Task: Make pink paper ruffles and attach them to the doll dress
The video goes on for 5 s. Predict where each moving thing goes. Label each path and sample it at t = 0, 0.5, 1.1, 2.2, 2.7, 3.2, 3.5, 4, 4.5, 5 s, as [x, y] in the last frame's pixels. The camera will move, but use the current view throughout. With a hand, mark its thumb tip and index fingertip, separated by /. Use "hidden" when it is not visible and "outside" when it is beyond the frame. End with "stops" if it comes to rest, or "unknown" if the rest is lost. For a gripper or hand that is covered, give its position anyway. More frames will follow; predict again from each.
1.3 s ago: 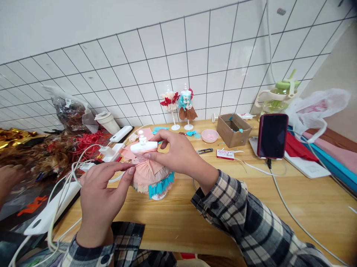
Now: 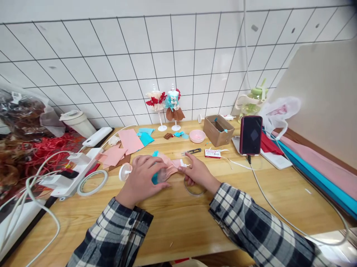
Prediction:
small white adhesive tape strip: [229, 162] [229, 162] [231, 164] [211, 169] [207, 168] [208, 167] [208, 167] [207, 169] [206, 171] [206, 174]
left hand: [168, 182]/[167, 168] [179, 193]/[178, 190] [181, 186]/[184, 183] [218, 173]/[211, 173] [211, 169]/[210, 172] [210, 170]/[210, 170] [207, 172]/[206, 173] [208, 175]/[205, 175] [207, 174]/[204, 173] [208, 177]/[209, 173]
right hand: [177, 168]/[185, 154] [222, 143]/[222, 143] [229, 158]/[230, 160] [210, 165]/[214, 168] [205, 163]/[210, 168] [207, 162]/[212, 167] [212, 164]/[213, 164] [210, 173]/[211, 174] [214, 174]/[210, 178] [217, 164]/[217, 149]

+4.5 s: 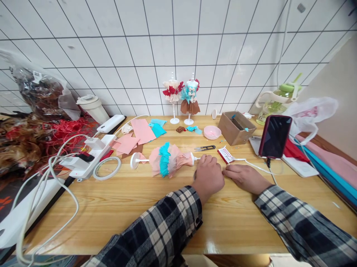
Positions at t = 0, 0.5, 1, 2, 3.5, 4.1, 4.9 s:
small white adhesive tape strip: [225, 170] [226, 173] [213, 186] [206, 166] [200, 169] stops
left hand: [222, 173]/[218, 171] [226, 176]/[227, 172] [214, 189]/[214, 186] [204, 172]/[210, 167] [201, 172]/[204, 174] [198, 173]/[200, 176] [197, 173]/[201, 183]
right hand: [229, 173]/[224, 176] [234, 163]/[235, 148] [228, 166]/[224, 154] [219, 163]/[220, 150] [203, 169]/[201, 171] [202, 172]/[198, 172] [203, 173]/[199, 171]

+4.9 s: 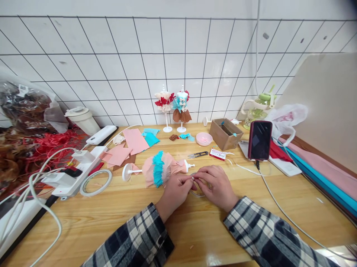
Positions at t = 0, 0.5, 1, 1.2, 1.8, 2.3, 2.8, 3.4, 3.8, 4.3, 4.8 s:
small white adhesive tape strip: [193, 178] [193, 176] [195, 178] [196, 177] [198, 179] [197, 181] [200, 185] [200, 184] [201, 184] [192, 174] [190, 174]
left hand: [192, 180]/[196, 191] [193, 178]/[195, 192] [192, 181]/[192, 193] [193, 181]/[194, 193] [195, 181]/[201, 184] [194, 184]/[200, 184] [196, 189]/[203, 188] [196, 188]/[203, 186] [197, 189]/[203, 187] [188, 177]/[194, 176] [190, 177]/[195, 177]
right hand: [197, 180]/[194, 178] [197, 178]/[193, 171] [197, 178]/[196, 180] [199, 172]/[200, 174] [207, 167]/[212, 169] [208, 163]/[206, 160] [232, 136]/[230, 126] [230, 139]/[231, 128] [238, 140]/[235, 130] [199, 165]/[195, 162] [192, 173]/[190, 173]

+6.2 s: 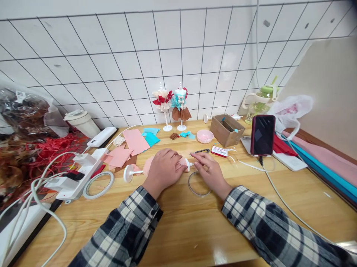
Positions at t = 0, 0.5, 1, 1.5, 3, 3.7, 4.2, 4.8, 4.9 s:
right hand: [196, 162]/[190, 155] [191, 169]/[185, 167] [193, 174]/[186, 163] [190, 174]/[184, 157] [189, 172]/[181, 167] [187, 170]/[182, 165] [190, 168]/[184, 162] [183, 162]/[181, 163] [183, 163]/[181, 164]

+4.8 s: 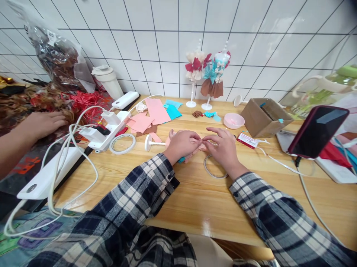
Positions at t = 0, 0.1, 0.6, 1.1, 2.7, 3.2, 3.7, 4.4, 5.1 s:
pink and blue paper dress on white mannequin: [186, 146] [186, 146] [185, 147] [185, 146] hidden [210, 131] [208, 142] [206, 154] [202, 154]
right hand: [205, 141]/[203, 141] [205, 142]/[203, 142] [208, 148]/[201, 146] [209, 148]/[201, 147] [217, 153]/[206, 145] [207, 156]/[202, 156] [231, 137]/[228, 126] [214, 160]/[215, 161] [214, 170]/[210, 166]

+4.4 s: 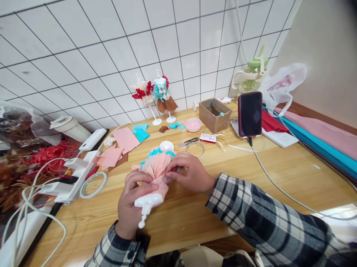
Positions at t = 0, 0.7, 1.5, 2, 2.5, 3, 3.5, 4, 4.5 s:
pink and blue paper dress on white mannequin: [156, 172] [152, 174] [156, 160] [165, 167] [152, 177] [152, 179] [150, 182] [153, 184] [156, 189]
left hand: [160, 193]/[157, 188] [155, 193]/[149, 189] [150, 160]/[138, 142] [154, 177]/[151, 158] [145, 204]/[161, 209] [147, 204]/[162, 211] [143, 203]/[163, 213] [148, 206]/[167, 213] [150, 211]/[165, 216]
right hand: [165, 174]/[167, 175] [165, 185]/[161, 182] [173, 180]/[167, 152] [184, 186]/[182, 153] [175, 191]/[161, 179] [167, 196]/[163, 189] [165, 200]/[162, 193] [165, 198]/[166, 192] [164, 200]/[157, 193]

